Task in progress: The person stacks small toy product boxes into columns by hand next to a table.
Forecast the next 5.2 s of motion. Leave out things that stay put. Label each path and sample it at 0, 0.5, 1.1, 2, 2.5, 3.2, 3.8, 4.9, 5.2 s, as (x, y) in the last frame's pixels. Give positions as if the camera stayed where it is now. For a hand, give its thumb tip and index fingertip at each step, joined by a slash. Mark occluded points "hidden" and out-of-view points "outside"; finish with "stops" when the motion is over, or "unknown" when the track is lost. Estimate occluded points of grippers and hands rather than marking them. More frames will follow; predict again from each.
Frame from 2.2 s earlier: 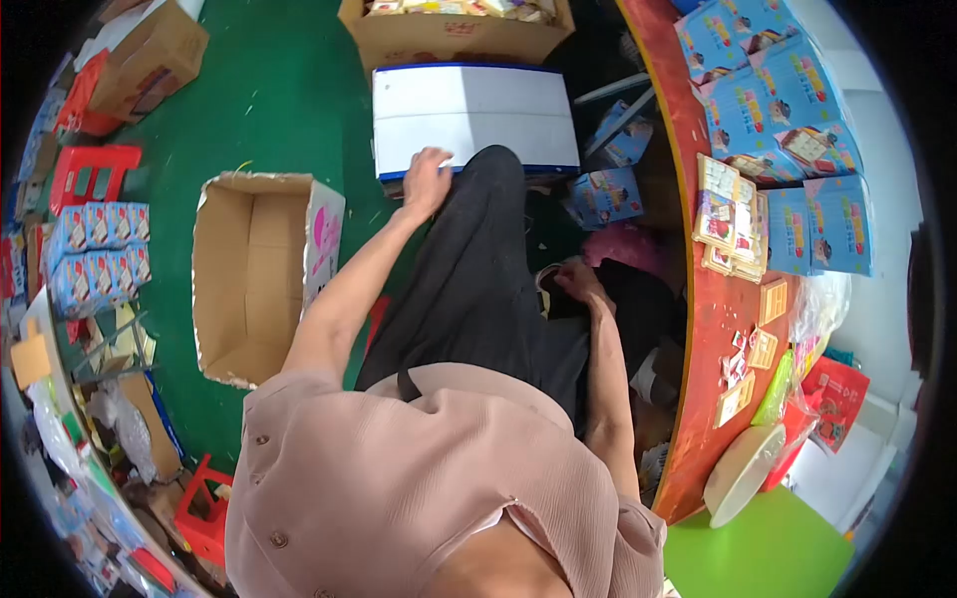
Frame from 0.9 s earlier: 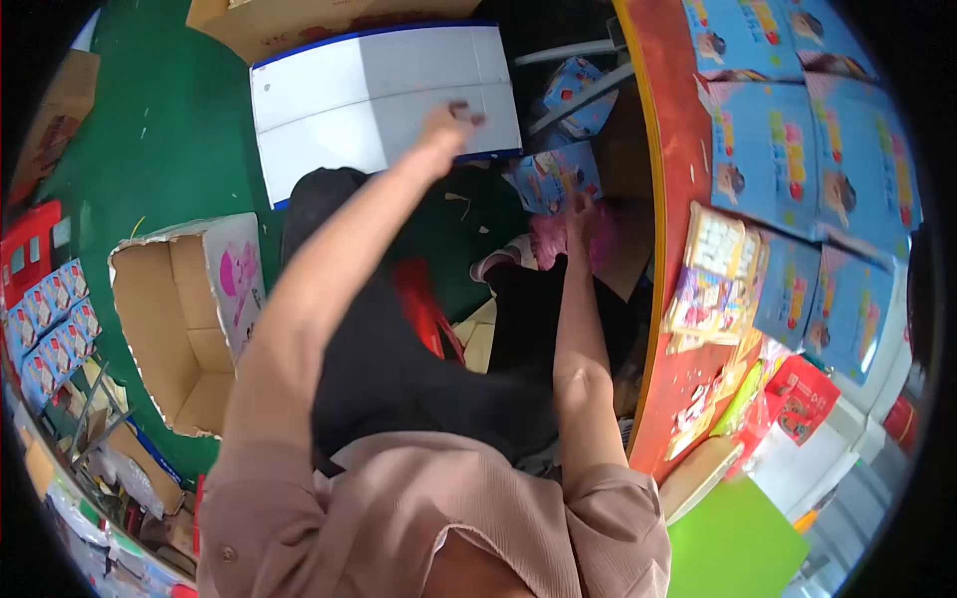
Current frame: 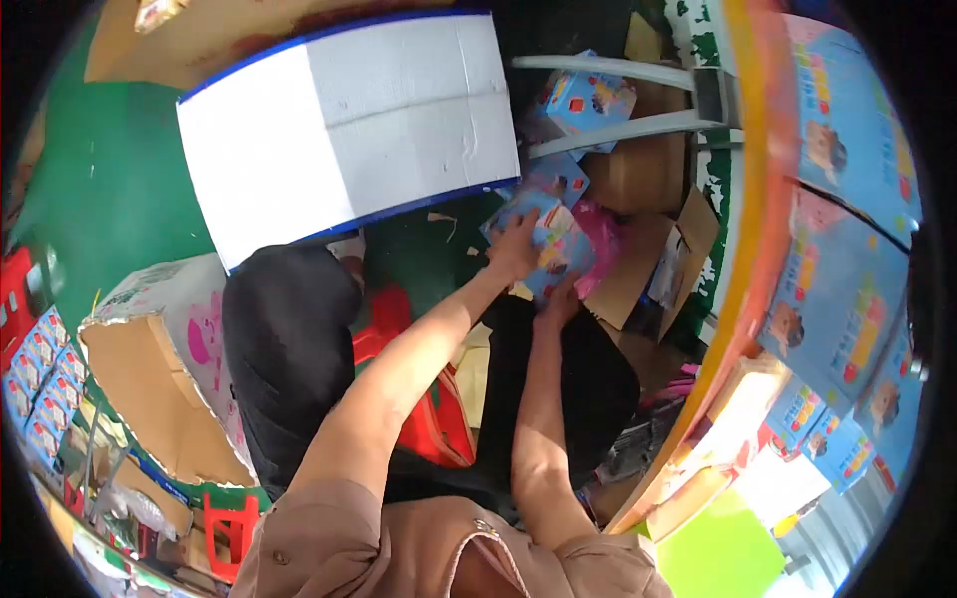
blue cartoon toy box: (544, 242) (505, 196) (504, 46) (487, 52) (487, 52) (487, 52) (487, 52) (416, 50) (368, 79)
blue cartoon toy box: (558, 178) (558, 178) (558, 178) (518, 225) (521, 257) (505, 158) (511, 153) (497, 172) (497, 172)
left hand: (538, 251)/(535, 210) (487, 180)/(493, 129) (493, 8)/outside (507, 211)/(506, 218) (519, 249)/(499, 226) (479, 181)/(466, 148) (421, 133)/(397, 130) (358, 77)/(338, 49) (307, 165)/(282, 135)
right hand: (574, 270)/(560, 273) (503, 252)/(497, 249) (491, 124)/(494, 116) (533, 206)/(539, 211) (538, 274)/(543, 275) (543, 179)/(556, 171) (555, 173)/(568, 169) (464, 30)/(486, 18) (379, 13)/outside

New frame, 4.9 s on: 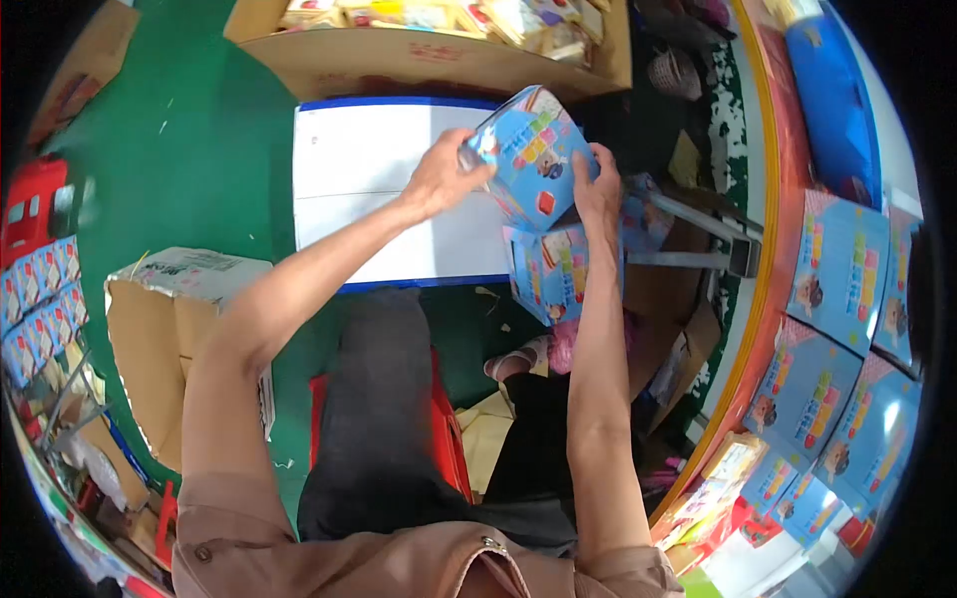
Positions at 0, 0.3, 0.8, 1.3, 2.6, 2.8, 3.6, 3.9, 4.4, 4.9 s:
blue cartoon toy box: (531, 155) (482, 166) (513, 166) (585, 175) stops
blue cartoon toy box: (556, 274) (556, 274) (556, 274) (568, 263) (580, 256) stops
blue cartoon toy box: (643, 217) (643, 217) (643, 217) (643, 217) (643, 217) (643, 217) (648, 222) (646, 224) (636, 263) (572, 341)
left hand: (492, 169)/(475, 134) (437, 229)/(406, 190) (507, 168)/(447, 122) (586, 178)/(534, 132) (563, 187)/(548, 187) (564, 186)/(547, 181) (612, 340)/(610, 325) (585, 310)/(573, 300) (581, 305)/(567, 299) (551, 357)/(543, 347)
right hand: (576, 154)/(591, 145) (522, 120)/(534, 103) (597, 324)/(605, 323) (572, 296)/(568, 290) (572, 284)/(570, 282) (569, 293)/(566, 288) (662, 228)/(670, 233) (655, 240)/(662, 245) (637, 285)/(640, 293) (593, 346)/(597, 347)

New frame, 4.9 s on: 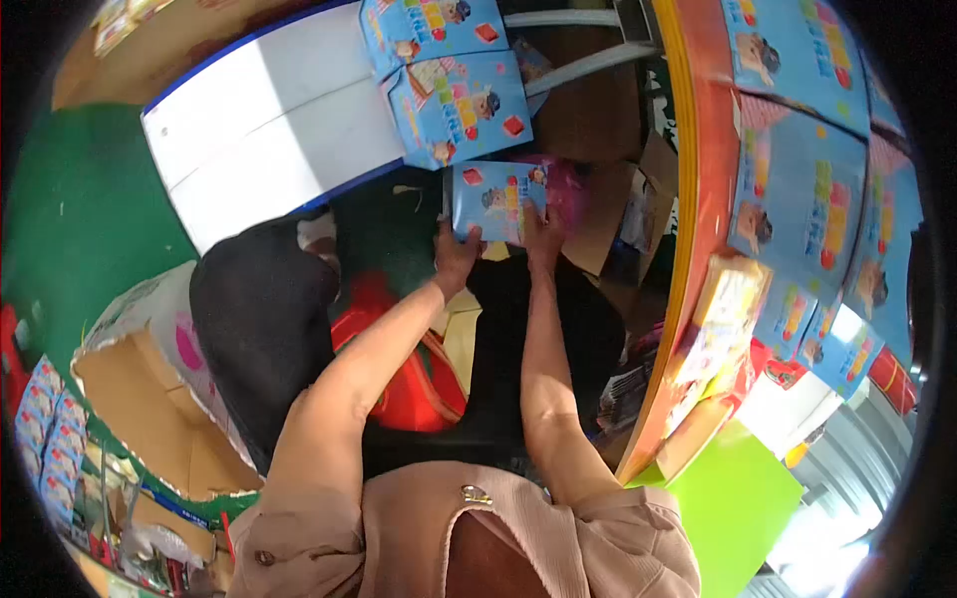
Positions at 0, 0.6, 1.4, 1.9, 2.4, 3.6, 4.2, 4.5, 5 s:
blue cartoon toy box: (498, 202) (382, 284) (279, 178) (299, 126) (292, 92) (311, 42) stops
blue cartoon toy box: (531, 67) (531, 67) (531, 67) (531, 67) (531, 67) (531, 67) (508, 126) (494, 161) (470, 225)
left hand: (483, 227)/(472, 220) (369, 302)/(342, 291) (268, 210)/(246, 218) (254, 151)/(211, 156) (236, 99)/(211, 104) (462, 269)/(476, 246) (460, 193)/(451, 178) (454, 191)/(444, 176) (449, 202)/(437, 183)
right hand: (528, 201)/(535, 201) (426, 265)/(438, 261) (374, 155)/(380, 146) (311, 190)/(334, 170) (291, 147)/(343, 114) (556, 107)/(552, 110) (577, 143)/(572, 147) (546, 155)/(544, 159) (488, 215)/(488, 214)

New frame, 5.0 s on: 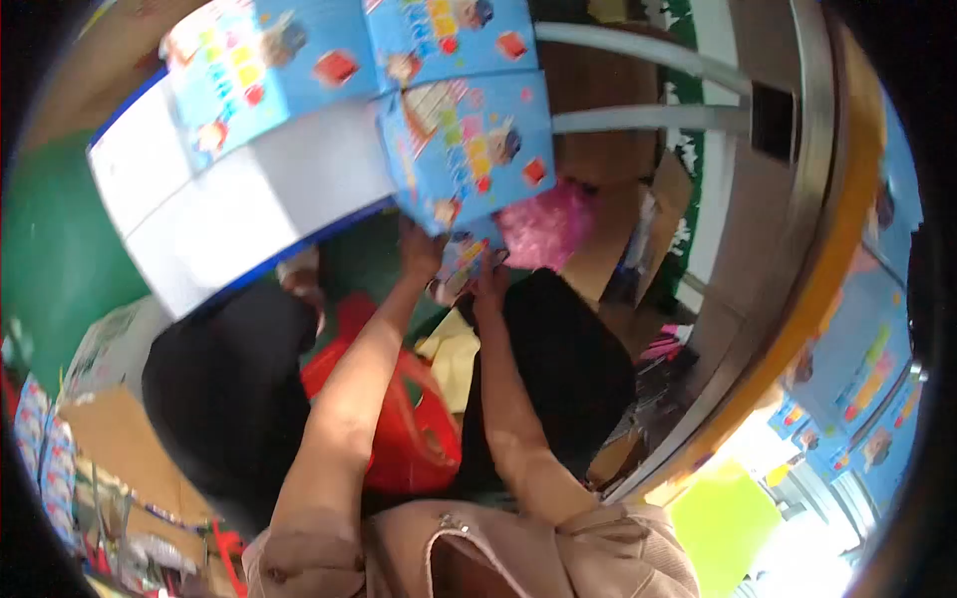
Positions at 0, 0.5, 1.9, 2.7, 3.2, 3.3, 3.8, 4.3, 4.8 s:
blue cartoon toy box: (467, 257) (429, 287) (286, 239) (304, 229) (312, 203) (319, 203) (297, 209) stops
left hand: (445, 233)/(432, 211) (405, 310)/(386, 270) (213, 306)/(214, 283) (255, 249)/(200, 223) (267, 199)/(263, 174) (269, 216)/(262, 184) (655, 577)/(656, 504) (832, 515)/(846, 435) (838, 513)/(852, 435)
right hand: (488, 249)/(487, 245) (466, 316)/(462, 295) (378, 330)/(373, 320) (319, 312)/(327, 293) (342, 277)/(342, 261) (347, 318)/(346, 291) outside (819, 420)/(818, 395) (821, 404)/(819, 376)

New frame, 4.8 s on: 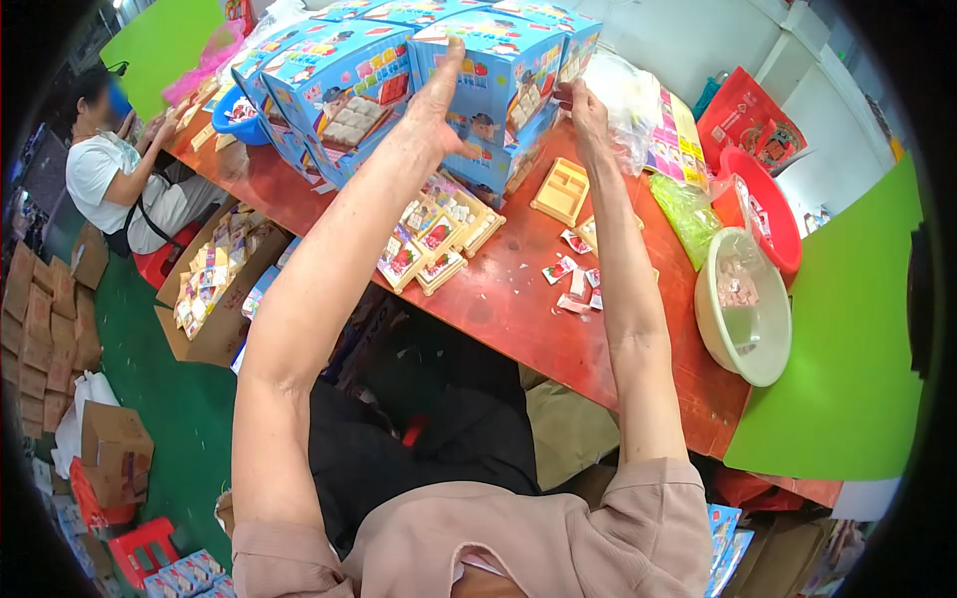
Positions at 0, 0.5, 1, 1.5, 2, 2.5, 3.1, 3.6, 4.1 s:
blue cartoon toy box: (486, 72) (489, 74) (513, 74) (545, 17) (187, 171) (159, 348) (204, 348) (224, 343) (209, 344)
blue cartoon toy box: (493, 154) (500, 156) (514, 157) (490, 97) (287, 264) (222, 369) (258, 365) (276, 362) (261, 370)
left hand: (475, 35)/(457, 71) (474, 70)/(470, 116) (487, 92)/(483, 127) (505, 51)/(537, 85) (105, 342)/(187, 303) (148, 409)/(173, 394) (200, 387)/(214, 378) (218, 380)/(226, 377) (212, 385)/(216, 389)
right hand: (578, 80)/(559, 89) (580, 93)/(554, 112) (582, 95)/(561, 112) (662, 84)/(638, 85) (284, 176)/(312, 165) (191, 351)/(195, 351) (228, 350)/(235, 341) (251, 357)/(258, 345) (237, 367)/(245, 350)

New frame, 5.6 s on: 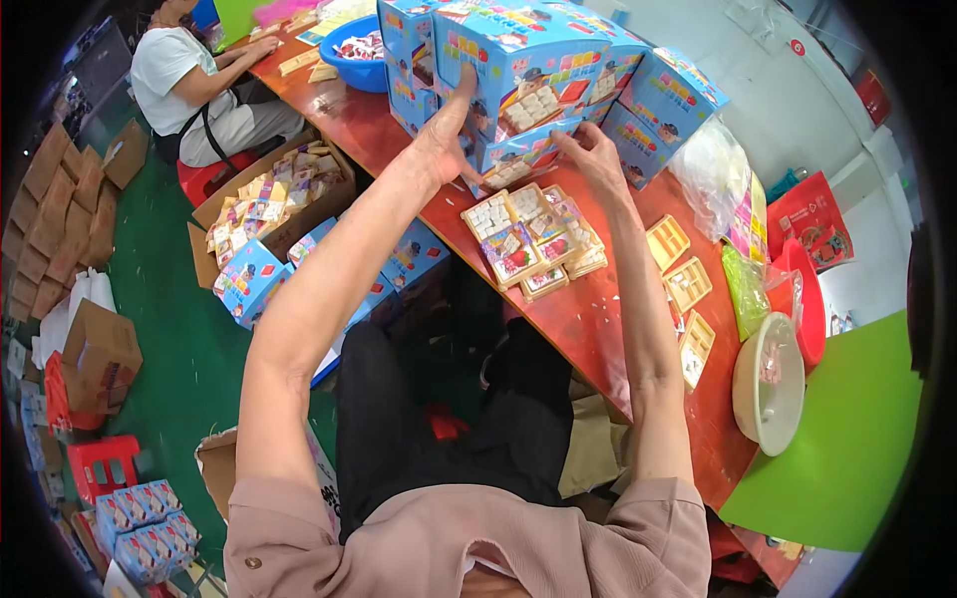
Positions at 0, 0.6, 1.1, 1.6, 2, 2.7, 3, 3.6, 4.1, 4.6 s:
blue cartoon toy box: (251, 281) (251, 281) (251, 281) (251, 281) (251, 281) (251, 281) (251, 281) (246, 277) (245, 275) (223, 282)
blue cartoon toy box: (535, 67) (511, 65) (258, 275) (260, 336) (305, 325) (295, 326) stops
blue cartoon toy box: (516, 152) (492, 144) (300, 330) (305, 381) (320, 371) (305, 369) (308, 371) stops
left hand: (471, 61)/(480, 93) (372, 47)/(420, 83) (172, 342)/(212, 312) (234, 386)/(247, 370) (265, 370)/(265, 365) (274, 373)/(292, 365) (281, 373)/(299, 360) (223, 287)/(229, 290) (227, 284)/(234, 282) (272, 199)/(284, 186)
right hand: (556, 133)/(560, 132) (530, 123)/(533, 121) (315, 324)/(325, 294) (309, 379)/(314, 356) (338, 374)/(338, 357) (302, 314)/(320, 304) (289, 328)/(310, 315) (272, 246)/(285, 256) (272, 281)/(278, 266) (536, 130)/(533, 117)

